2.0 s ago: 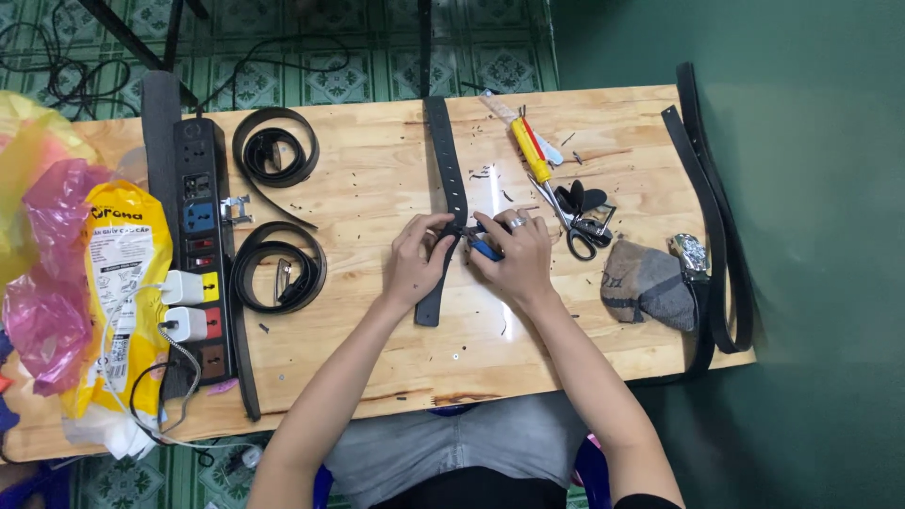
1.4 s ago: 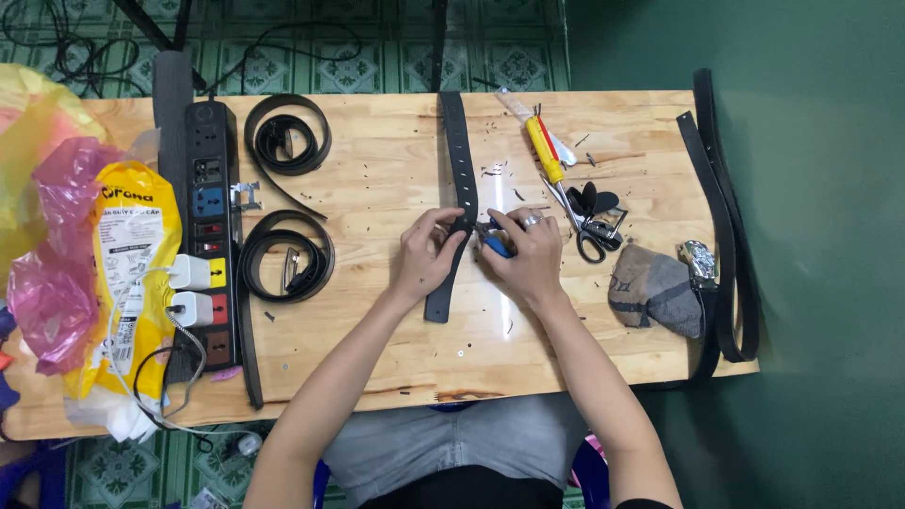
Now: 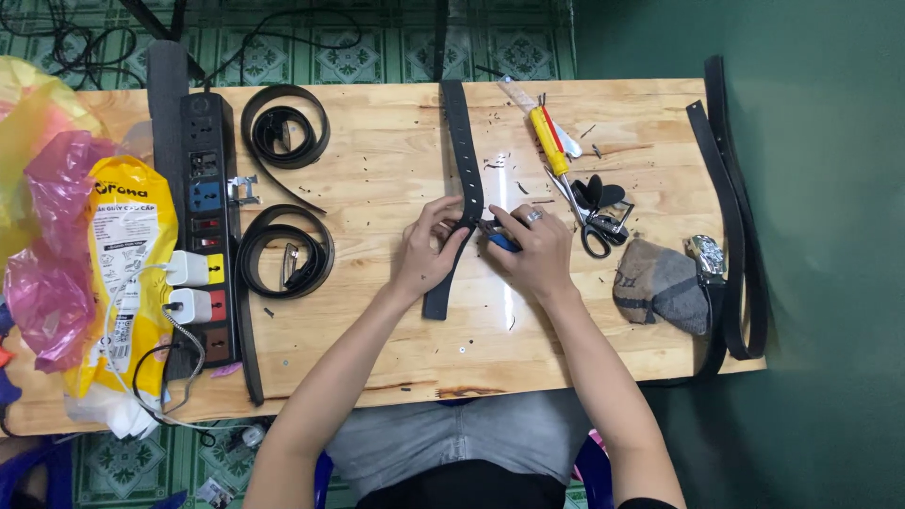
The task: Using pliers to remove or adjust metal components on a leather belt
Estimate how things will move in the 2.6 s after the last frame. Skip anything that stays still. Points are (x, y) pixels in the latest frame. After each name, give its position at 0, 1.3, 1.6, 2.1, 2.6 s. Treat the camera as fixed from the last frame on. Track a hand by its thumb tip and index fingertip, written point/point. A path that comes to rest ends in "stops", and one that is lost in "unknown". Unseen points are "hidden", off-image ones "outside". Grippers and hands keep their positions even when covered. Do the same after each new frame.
black leather belt with punched holes: (471, 180) (468, 181) (454, 193) stops
left hand: (466, 228)/(459, 197) (467, 231)/(465, 201) (460, 233)/(469, 221) (464, 225)/(464, 224) (468, 225)/(465, 229)
right hand: (485, 233)/(491, 213) (490, 234)/(492, 208) (488, 236)/(489, 210) (483, 239)/(482, 211) (499, 224)/(505, 201)

